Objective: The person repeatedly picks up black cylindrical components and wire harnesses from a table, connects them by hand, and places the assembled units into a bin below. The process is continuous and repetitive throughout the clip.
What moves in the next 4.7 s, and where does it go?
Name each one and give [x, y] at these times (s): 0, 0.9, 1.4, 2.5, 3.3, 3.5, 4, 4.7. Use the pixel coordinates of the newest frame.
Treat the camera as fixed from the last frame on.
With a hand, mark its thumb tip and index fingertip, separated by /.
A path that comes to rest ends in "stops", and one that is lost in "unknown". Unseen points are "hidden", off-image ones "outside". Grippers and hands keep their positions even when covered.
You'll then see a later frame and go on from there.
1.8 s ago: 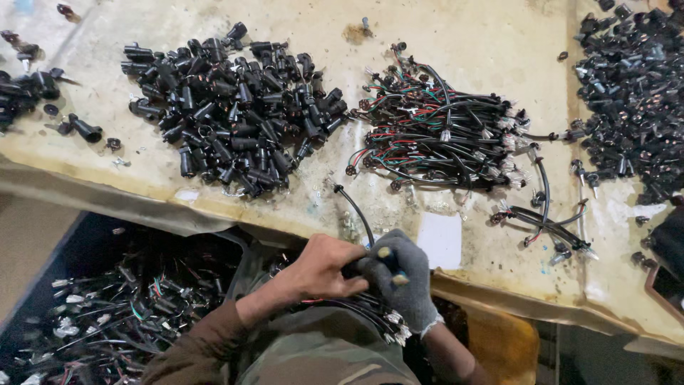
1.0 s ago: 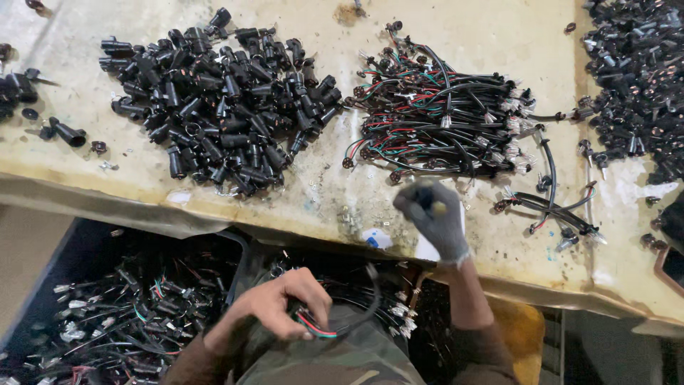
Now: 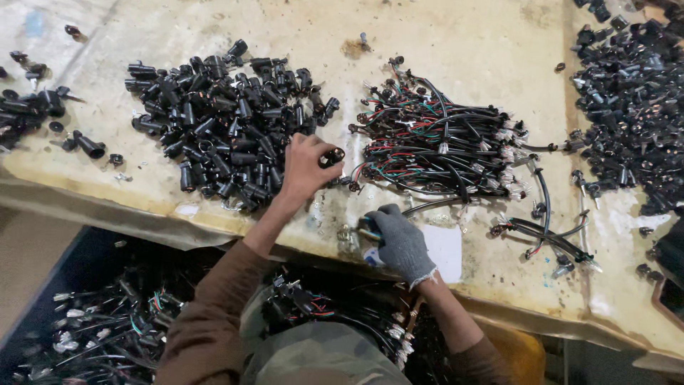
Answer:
blue-handled pliers: [369, 229] [431, 306] [375, 301] [427, 257] [375, 235] [364, 246] [375, 251] [376, 283]
black cylindrical switch housing: [331, 157] [349, 273] [344, 310] [331, 320] hidden hidden hidden hidden
black wire harness: [425, 206] [395, 237] [354, 246] [370, 295] hidden hidden hidden hidden
black cylindrical switch housing: [338, 182] [338, 182] [338, 182] [338, 182] [320, 175] [332, 194] [336, 271] [332, 289]
black wire harness: hidden hidden hidden hidden [415, 204] [411, 201] [416, 210] [369, 240]
left hand: [340, 167]/[332, 152] [356, 289]/[360, 274] [355, 332]/[349, 321] [341, 343]/[350, 324] [317, 187]/[318, 172] [334, 207]/[334, 186] [358, 285]/[362, 272] [350, 302]/[344, 284]
right hand: [380, 242]/[369, 218] [386, 295]/[396, 281] [363, 323]/[358, 305] [418, 267]/[409, 274] [367, 246]/[375, 228] [368, 258]/[364, 231] [369, 256]/[378, 241] [349, 282]/[361, 276]

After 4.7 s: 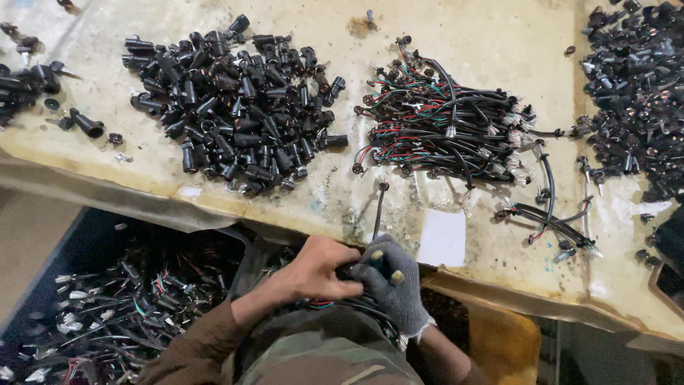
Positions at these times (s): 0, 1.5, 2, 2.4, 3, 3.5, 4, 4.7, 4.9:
blue-handled pliers: [384, 268] [365, 189] [485, 99] [430, 193] [358, 208] [369, 222] [388, 274] [450, 306] [419, 283]
black cylindrical switch housing: [336, 141] [331, 135] [329, 144] [315, 201] [281, 221] [344, 247] [355, 282] [368, 319] [369, 308]
black wire harness: hidden hidden hidden hidden [421, 203] [425, 203] [366, 219] [391, 258] [391, 239]
left hand: [356, 287]/[351, 268] [335, 159]/[341, 135] [335, 156]/[329, 131] [329, 202]/[316, 183] [303, 227]/[288, 210] [361, 257]/[361, 242] [360, 297]/[355, 284] [384, 341]/[387, 317] [383, 330]/[377, 313]
right hand: [357, 267]/[369, 261] [373, 194]/[365, 182] [491, 69]/[493, 79] [388, 181]/[404, 179] [355, 216]/[358, 191] [365, 222]/[375, 212] [367, 282]/[367, 264] [449, 314]/[422, 309] [416, 296]/[404, 297]

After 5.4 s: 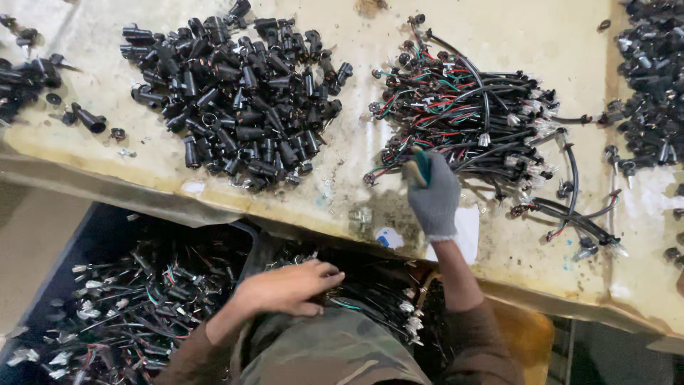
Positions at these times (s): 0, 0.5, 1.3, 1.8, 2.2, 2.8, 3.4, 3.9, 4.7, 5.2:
blue-handled pliers: [418, 169] [392, 226] [399, 220] [425, 270] [402, 277] [441, 286] [444, 292] [427, 308] [544, 192] [461, 189]
black cylindrical switch housing: hidden [361, 85] [354, 233] [352, 239] [341, 245] [356, 266] [361, 286] [365, 312] hidden hidden
black wire harness: hidden [448, 196] [442, 192] [430, 212] [405, 218] [410, 226] [376, 232] [392, 250] hidden hidden
black cylindrical switch housing: hidden hidden [333, 139] [333, 139] [333, 139] [333, 139] [333, 139] [333, 139] [333, 139] [334, 167]
left hand: [320, 313]/[345, 275] [363, 94]/[358, 79] [352, 225]/[365, 236] [363, 256]/[365, 239] [333, 252]/[357, 242] [369, 282]/[373, 268] [373, 302]/[374, 279] [384, 329]/[385, 312] [334, 195]/[350, 174] [348, 179]/[340, 160]
right hand: [406, 164]/[418, 156] [390, 229]/[398, 215] [393, 225]/[402, 215] [392, 256]/[407, 248] [373, 266]/[384, 261] [391, 276]/[402, 266] [420, 304]/[418, 287] [412, 321]/[402, 320] [526, 175]/[519, 174] [431, 190]/[437, 184]

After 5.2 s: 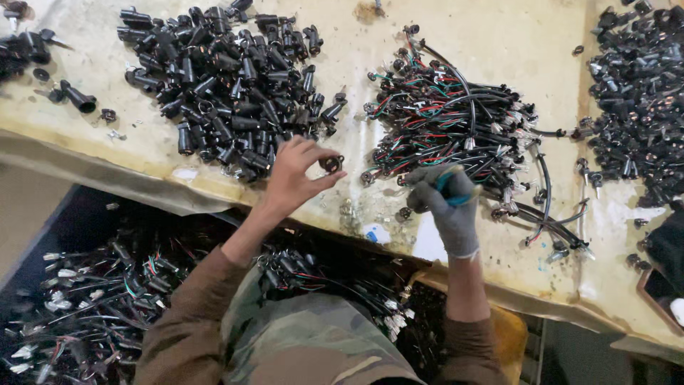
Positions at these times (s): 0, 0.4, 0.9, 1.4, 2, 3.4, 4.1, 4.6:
blue-handled pliers: [449, 188] [407, 188] [413, 186] [458, 198] [440, 206] [423, 253] [455, 286] [486, 287]
black cylindrical switch housing: [330, 164] [298, 228] [319, 239] [345, 230] [395, 211] [344, 243] [373, 297] [362, 280]
black wire harness: hidden hidden hidden [416, 190] [431, 182] [406, 199] [388, 243] [389, 245]
left hand: [340, 177]/[333, 159] [309, 240]/[302, 225] [326, 249]/[326, 233] [362, 238]/[359, 221] [403, 211]/[401, 198] [363, 259]/[365, 246] [380, 317]/[380, 296] [367, 295]/[371, 277]
right hand: [421, 189]/[426, 183] [409, 194]/[408, 175] [396, 186]/[398, 172] [443, 198]/[446, 190] [435, 194]/[430, 188] [382, 238]/[398, 229] [471, 304]/[445, 291] [470, 300]/[454, 289]

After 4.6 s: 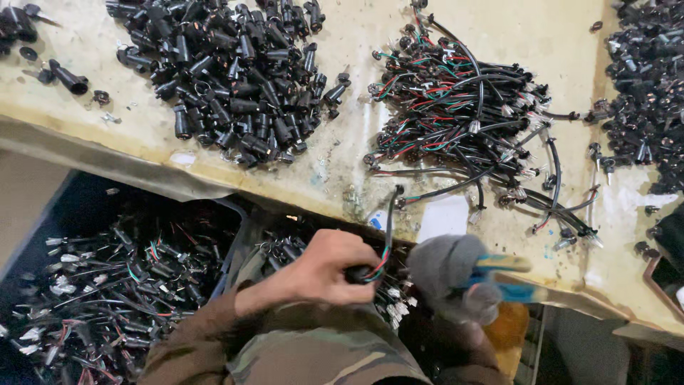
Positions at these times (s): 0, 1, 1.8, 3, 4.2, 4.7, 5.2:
blue-handled pliers: [489, 279] [386, 202] [355, 175] [355, 184] [414, 217] [391, 253] [383, 273]
black cylindrical switch housing: hidden hidden hidden hidden [335, 188] [338, 224] [348, 265]
black wire harness: hidden [442, 163] [411, 124] [412, 128] [414, 156] [386, 189] [373, 202]
left hand: [366, 285]/[370, 266] [331, 141]/[337, 137] [269, 52]/[255, 31] [89, 85]/[74, 68] [321, 170]/[347, 175] [338, 217]/[346, 223] [360, 294]/[363, 273]
right hand: [472, 293]/[456, 281] [379, 215]/[389, 192] [351, 184]/[353, 161] [356, 191]/[355, 169] [383, 206]/[393, 204] [364, 246]/[374, 242] [372, 281]/[371, 261]

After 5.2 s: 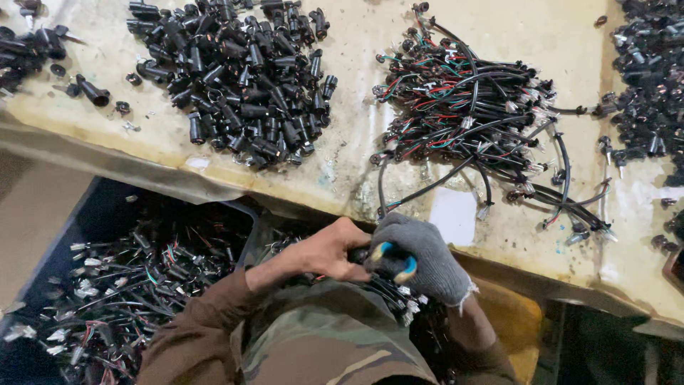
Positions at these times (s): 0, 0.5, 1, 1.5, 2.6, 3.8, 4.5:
blue-handled pliers: [391, 260] [459, 268] [456, 247] [444, 209] [384, 194] [457, 222] [360, 233]
black cylindrical switch housing: [358, 255] [365, 270] [380, 299] [286, 281] hidden hidden hidden
black wire harness: [381, 192] [364, 207] [379, 234] [337, 300] hidden hidden hidden
black cylindrical switch housing: hidden hidden hidden hidden [328, 146] [347, 229] [337, 225]
black wire harness: [433, 186] [433, 186] [433, 186] [433, 186] [443, 175] [472, 185] [389, 187]
left hand: [369, 283]/[372, 262] [375, 279]/[377, 260] [387, 315]/[381, 291] [316, 304]/[329, 298] [329, 158]/[324, 127] [347, 220]/[353, 227] [332, 214]/[339, 217]
right hand: [381, 268]/[380, 248] [435, 281]/[424, 266] [467, 255]/[447, 276] [400, 215]/[411, 213] [393, 204]/[384, 176] [442, 202]/[442, 203] [342, 232]/[349, 220]

